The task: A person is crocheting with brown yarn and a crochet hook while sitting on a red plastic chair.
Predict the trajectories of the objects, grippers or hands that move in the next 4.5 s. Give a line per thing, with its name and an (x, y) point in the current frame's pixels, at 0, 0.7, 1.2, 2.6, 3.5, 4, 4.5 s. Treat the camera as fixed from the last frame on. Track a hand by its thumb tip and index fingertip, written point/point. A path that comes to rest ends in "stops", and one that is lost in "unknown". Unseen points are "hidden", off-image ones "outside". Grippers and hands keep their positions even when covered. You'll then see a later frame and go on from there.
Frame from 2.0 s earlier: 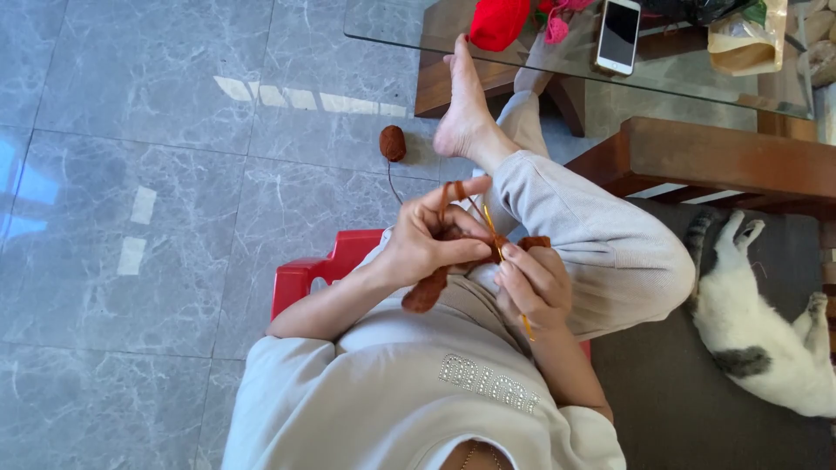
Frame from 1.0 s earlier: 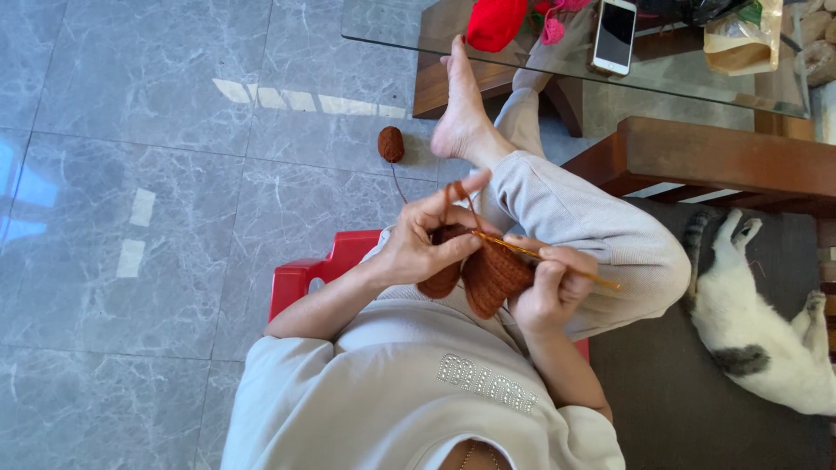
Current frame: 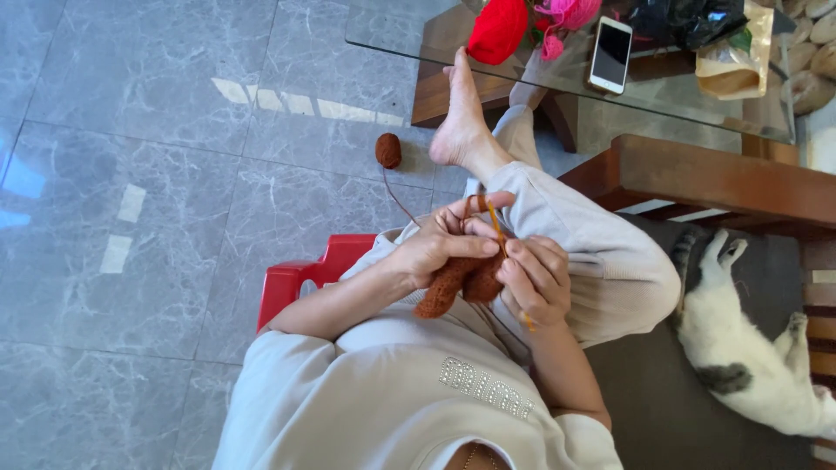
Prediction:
gold crochet hook: (511, 266) (557, 284) (547, 260) (530, 231) (542, 266) (548, 281) (540, 299)
brown crocheted piece: (462, 278) (463, 271) (470, 299) (498, 276) (457, 268) (453, 275) (452, 281)
left hand: (498, 252)/(506, 197) (490, 250)/(504, 207) (483, 275)/(508, 232) (478, 288)/(478, 152) (481, 242)/(463, 149) (487, 254)/(487, 162) (477, 253)/(487, 168)
right hand: (501, 270)/(499, 268) (561, 292)/(551, 280) (561, 258)/(550, 257) (548, 226)/(537, 229) (542, 273)/(522, 252) (541, 292)/(543, 275) (531, 313)/(529, 297)

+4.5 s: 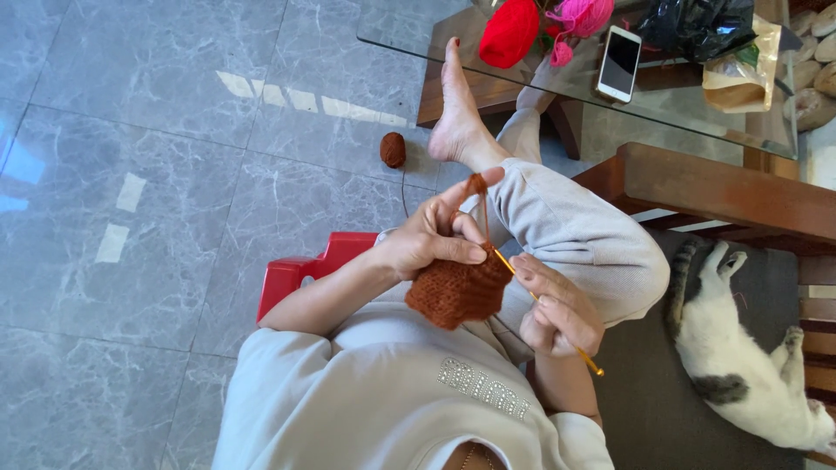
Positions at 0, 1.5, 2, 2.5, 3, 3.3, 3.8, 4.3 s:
gold crochet hook: (547, 309) (533, 272) (554, 248) (571, 255) (532, 252) (545, 238) (556, 246) (564, 284)
left hand: (485, 261)/(498, 175) (497, 268)/(480, 165) (490, 263)/(460, 146) (486, 264)/(456, 143) (494, 258)/(439, 141) (485, 256)/(460, 147) (483, 264)/(469, 146) (479, 256)/(455, 144)
right hand: (537, 322)/(536, 306) (527, 275)/(527, 271) (569, 250)/(561, 249) (581, 257)/(573, 255) (533, 254)/(527, 250) (560, 235)/(550, 238) (568, 247)/(563, 248) (553, 272)/(553, 275)

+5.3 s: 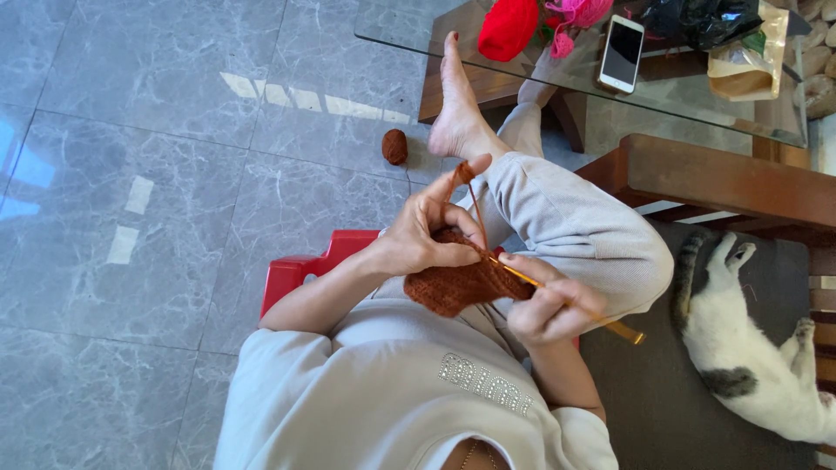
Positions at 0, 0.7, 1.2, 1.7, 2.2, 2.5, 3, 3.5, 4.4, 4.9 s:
gold crochet hook: (564, 298) (522, 278) (526, 277) (536, 262) (516, 281) (497, 280) (550, 289) (550, 296) (516, 275) (519, 261)
brown crocheted piece: (464, 279) (462, 286) (463, 271) (478, 295) (455, 278) (455, 274) (455, 287) stops
left hand: (481, 262)/(484, 161) (494, 264)/(477, 161) (460, 216)/(447, 145) (456, 281)/(461, 142) (496, 248)/(440, 136) (488, 250)/(459, 142) (480, 275)/(474, 147) (483, 257)/(480, 151) (494, 249)/(459, 149) (491, 254)/(467, 151)
right hand: (562, 285)/(553, 281) (504, 277)/(523, 274) (509, 272)/(521, 271) (533, 261)/(541, 258) (490, 267)/(507, 271) (479, 277)/(489, 283) (544, 296)/(547, 283) (534, 290)/(531, 287) (493, 266)/(504, 265) (508, 265)/(508, 254)

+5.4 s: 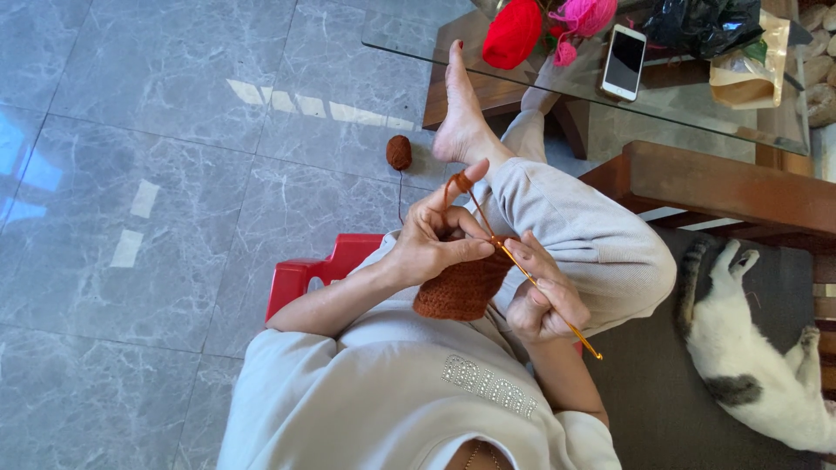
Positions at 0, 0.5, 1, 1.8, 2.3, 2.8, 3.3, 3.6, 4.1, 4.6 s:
gold crochet hook: (545, 295) (570, 283) (547, 252) (522, 294) (561, 247) (564, 258) (564, 281) (506, 284) (556, 296) (543, 263)
brown crocheted piece: (462, 283) (441, 297) (469, 287) (480, 284) (492, 281) (469, 289) (468, 281) (470, 271) (458, 282) (479, 287)
left hand: (492, 250)/(482, 165) (477, 274)/(509, 214) (490, 260)/(483, 178) (496, 267)/(504, 195) (493, 255)/(508, 211) (486, 273)/(503, 230) (489, 262)/(504, 223) (492, 258)/(493, 195) (480, 263)/(484, 242) (490, 266)/(473, 156)
right hand: (539, 305)/(538, 285) (571, 288)/(559, 283) (549, 250)/(543, 251) (509, 291)/(514, 282) (574, 247)/(561, 247) (573, 252)/(566, 256) (541, 264)/(507, 267) (488, 280)/(496, 280) (548, 278)/(518, 275) (548, 262)/(541, 260)

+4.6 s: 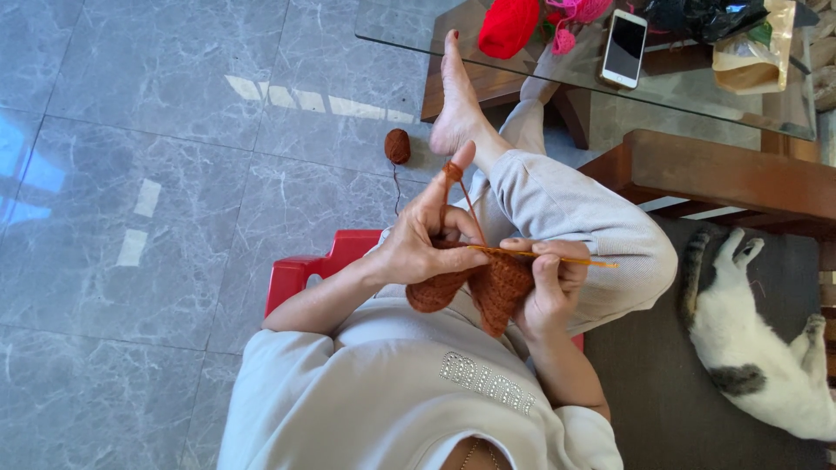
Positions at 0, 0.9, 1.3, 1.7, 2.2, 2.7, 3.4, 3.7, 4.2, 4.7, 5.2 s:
gold crochet hook: (543, 256) (512, 261) (557, 279) (556, 285) (538, 262) (498, 265) (536, 288) (552, 294) (563, 287) (565, 264) (563, 283)
brown crocheted piece: (478, 282) (457, 270) (473, 269) (467, 269) (474, 281) (455, 273) (460, 263) (453, 271) (450, 270) (456, 275) (457, 287)
left hand: (489, 261)/(470, 148) (491, 255)/(469, 156) (490, 255)/(478, 156) (480, 253)/(492, 183) (484, 264)/(487, 179) (490, 249)/(486, 176) (487, 244)/(488, 178) (479, 251)/(498, 200) (475, 253)/(497, 213) (475, 252)/(499, 214) (470, 260)/(502, 228)
right hand: (548, 256)/(541, 253) (503, 257)/(496, 254) (549, 280)/(539, 271) (550, 282)/(540, 278) (541, 260)/(538, 258) (491, 260)/(486, 262) (527, 290)/(527, 276) (538, 293)/(541, 283) (551, 284)/(552, 279) (563, 263)/(556, 259) (554, 288)/(549, 279)

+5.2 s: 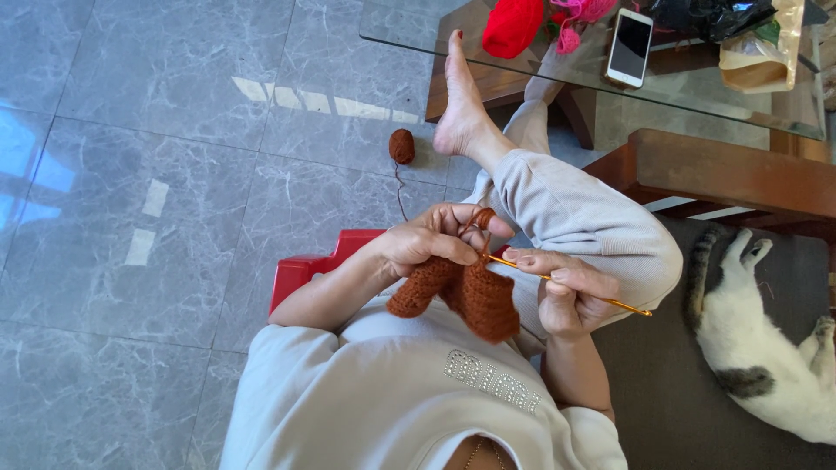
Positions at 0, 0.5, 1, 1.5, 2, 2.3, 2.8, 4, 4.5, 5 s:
gold crochet hook: (568, 285) (564, 255) (572, 241) (557, 257) (544, 251) (547, 251) (541, 252) (571, 270) (499, 266) (540, 298)
brown crocheted piece: (461, 289) (472, 276) (498, 286) (516, 301) (503, 302) (486, 274) (477, 286) (478, 274) (475, 257) (467, 267)
left hand: (474, 261)/(506, 230) (490, 264)/(508, 216) (471, 248)/(462, 243) (461, 222)/(465, 146) (487, 306)/(506, 175) (502, 258)/(476, 152) (495, 270)/(495, 175) (490, 254)/(499, 194) (494, 250)/(490, 175) (489, 249)/(496, 183)
right hand: (559, 289)/(553, 280) (563, 250)/(563, 252) (580, 235)/(573, 237) (564, 246)/(557, 250) (556, 242)/(545, 245) (559, 251)/(565, 254) (555, 257)/(546, 250) (575, 270)/(563, 266) (490, 261)/(485, 261) (530, 288)/(531, 281)

